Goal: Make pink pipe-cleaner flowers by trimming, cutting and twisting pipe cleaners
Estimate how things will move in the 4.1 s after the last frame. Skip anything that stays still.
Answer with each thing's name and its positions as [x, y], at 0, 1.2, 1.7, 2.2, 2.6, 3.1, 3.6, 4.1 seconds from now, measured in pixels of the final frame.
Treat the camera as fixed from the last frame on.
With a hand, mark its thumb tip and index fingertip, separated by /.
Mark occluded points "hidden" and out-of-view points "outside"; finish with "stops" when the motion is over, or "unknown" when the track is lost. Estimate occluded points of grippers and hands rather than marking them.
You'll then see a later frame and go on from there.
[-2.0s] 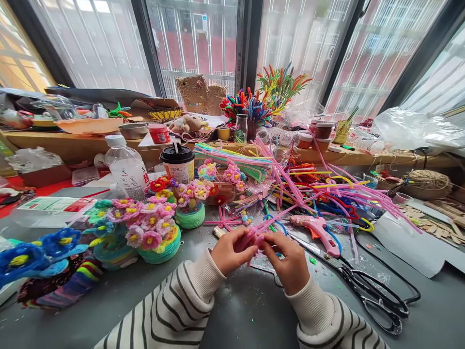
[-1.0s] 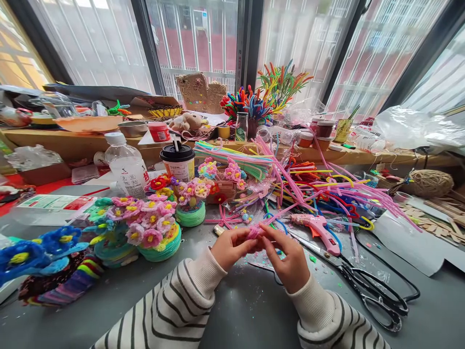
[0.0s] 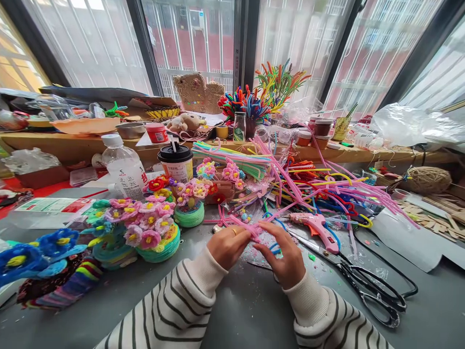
folded pink pipe-cleaner bundle: [252, 231] [226, 216] [222, 213] [237, 221] [231, 218] [224, 212] [233, 218] [233, 220]
single pink pipe cleaner: hidden [252, 242] [252, 242] [258, 234] [261, 232] [266, 228] [271, 225] [271, 224]
left hand: [249, 240]/[254, 238] [234, 233]/[232, 214] [222, 232]/[226, 212] [247, 243]/[253, 230] [236, 233]/[243, 220] [233, 222]/[233, 212] [243, 230]/[242, 215] [243, 229]/[240, 213]
right hand: [262, 245]/[260, 226] [269, 238]/[265, 233] [283, 231]/[281, 227] [279, 232]/[278, 228] [280, 231]/[278, 228] [284, 228]/[285, 220] [271, 231]/[269, 224] [286, 222]/[287, 226]

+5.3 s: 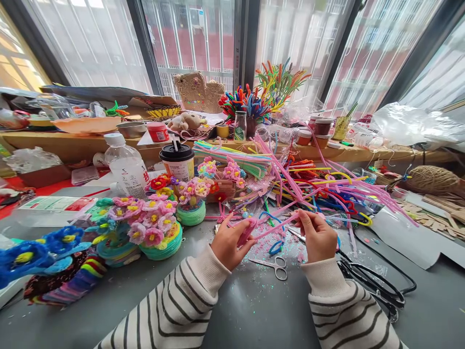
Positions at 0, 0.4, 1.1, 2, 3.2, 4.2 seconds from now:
folded pink pipe-cleaner bundle: [245, 229] [242, 223] [238, 222] [247, 224] [255, 232] [260, 228]
single pink pipe cleaner: [275, 229] [274, 225] [268, 222] [264, 228] hidden hidden
left hand: [255, 241]/[254, 227] [249, 234]/[248, 219] [246, 230]/[244, 215] [251, 228]/[253, 233] [261, 241]/[262, 250] [262, 241]/[264, 248]
right hand: [301, 213]/[298, 214] [301, 212]/[296, 216] [289, 222]/[293, 208] [276, 234]/[270, 232] [267, 240]/[262, 240] [275, 234]/[272, 233]

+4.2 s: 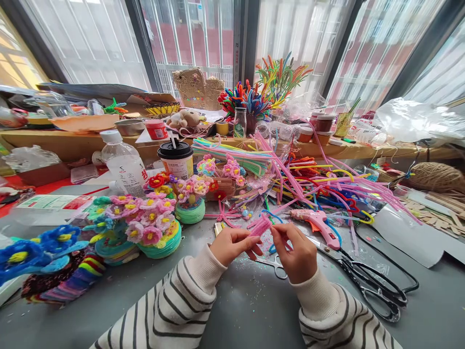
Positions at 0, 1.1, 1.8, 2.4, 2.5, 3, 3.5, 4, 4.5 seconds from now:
folded pink pipe-cleaner bundle: [259, 227] [258, 227] [253, 230] [249, 230] [249, 230] [252, 231] stops
left hand: [262, 240]/[263, 247] [244, 222]/[248, 229] [256, 235]/[257, 243] [251, 234]/[248, 241] [250, 233]/[247, 241] [253, 236]/[248, 238] [252, 236]/[250, 238] [252, 241]/[251, 236] [253, 237]/[256, 240]
right hand: [275, 233]/[272, 231] [277, 233]/[273, 232] [261, 242]/[257, 245] [260, 242]/[248, 227] [259, 243]/[246, 228] [260, 239]/[252, 228] [258, 239]/[252, 230] [258, 242]/[252, 237] [260, 243]/[254, 238]

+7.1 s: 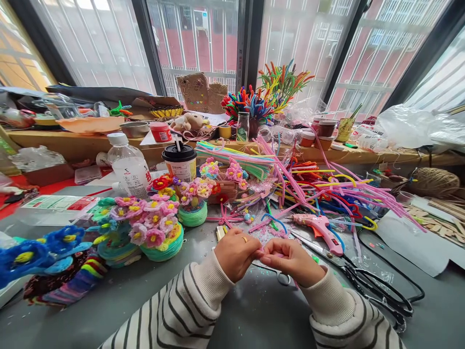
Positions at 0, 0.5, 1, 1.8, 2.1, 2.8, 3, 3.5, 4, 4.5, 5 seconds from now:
folded pink pipe-cleaner bundle: [262, 253] [263, 262] [260, 255] [257, 241] [262, 243] [262, 258] [256, 267] [254, 283] [255, 259] [248, 249] [252, 229]
left hand: [261, 252]/[257, 257] [260, 258]/[253, 270] [258, 244]/[246, 264] [260, 246]/[262, 233] [258, 247]/[266, 236] [258, 255]/[255, 265] [261, 262]/[253, 277] [262, 277]/[253, 291] [262, 249]/[252, 266] [252, 231]/[256, 253] [267, 247]/[268, 245]
right hand: [260, 260]/[267, 263] [259, 271]/[265, 272] [262, 256]/[264, 258] [262, 246]/[259, 254] [264, 243]/[260, 251] [258, 262]/[262, 266] [259, 269]/[262, 272] [262, 289]/[262, 289] [263, 257]/[262, 262] [266, 249]/[261, 247] [263, 248]/[262, 259]

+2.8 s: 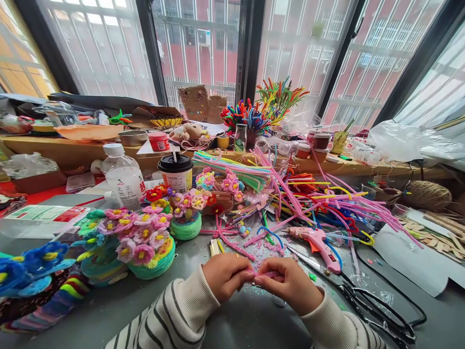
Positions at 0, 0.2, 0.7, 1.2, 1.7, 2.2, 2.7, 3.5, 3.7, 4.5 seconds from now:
folded pink pipe-cleaner bundle: [257, 276] [251, 287] [248, 306] [250, 278] [243, 266] [248, 245] [241, 247] [245, 250] [239, 247] [240, 233]
left hand: [254, 274]/[251, 284] [256, 281]/[248, 297] [257, 299]/[248, 315] [258, 267]/[247, 286] [248, 247]/[251, 271] [262, 266]/[264, 263] [258, 260]/[251, 270] [251, 271]/[260, 258] [248, 266]/[251, 259] [246, 241]/[250, 261]
right hand: [253, 281]/[258, 286] [254, 289]/[257, 293] [257, 312]/[257, 312] [258, 276]/[258, 281] [262, 267]/[256, 265] [258, 267]/[258, 278] [249, 269]/[253, 282] [255, 277]/[253, 295] [254, 279]/[250, 295] [259, 266]/[243, 280]

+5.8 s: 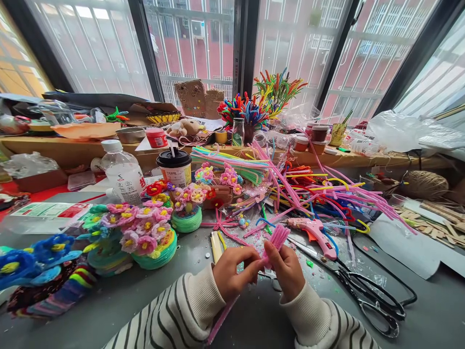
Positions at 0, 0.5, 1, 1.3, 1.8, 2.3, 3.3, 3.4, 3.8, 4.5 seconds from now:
folded pink pipe-cleaner bundle: [276, 242] [272, 243] [271, 240] [268, 238] [276, 245] [275, 246] [275, 244] [276, 244] [280, 236] [251, 242]
left hand: [264, 262]/[261, 278] [261, 260]/[256, 277] [261, 260]/[257, 273] [261, 258]/[257, 271] [261, 265]/[258, 273] [262, 264]/[257, 278] [266, 261]/[262, 275] [266, 262]/[262, 275] [258, 251]/[265, 255] [236, 229]/[245, 227]
right hand: [264, 245]/[271, 264] [257, 261]/[259, 265] [261, 250]/[264, 269] [261, 247]/[261, 266] [260, 244]/[270, 265] [262, 243]/[269, 265] [263, 241]/[265, 264] [262, 241]/[267, 266] [282, 230]/[274, 232] [261, 244]/[251, 241]

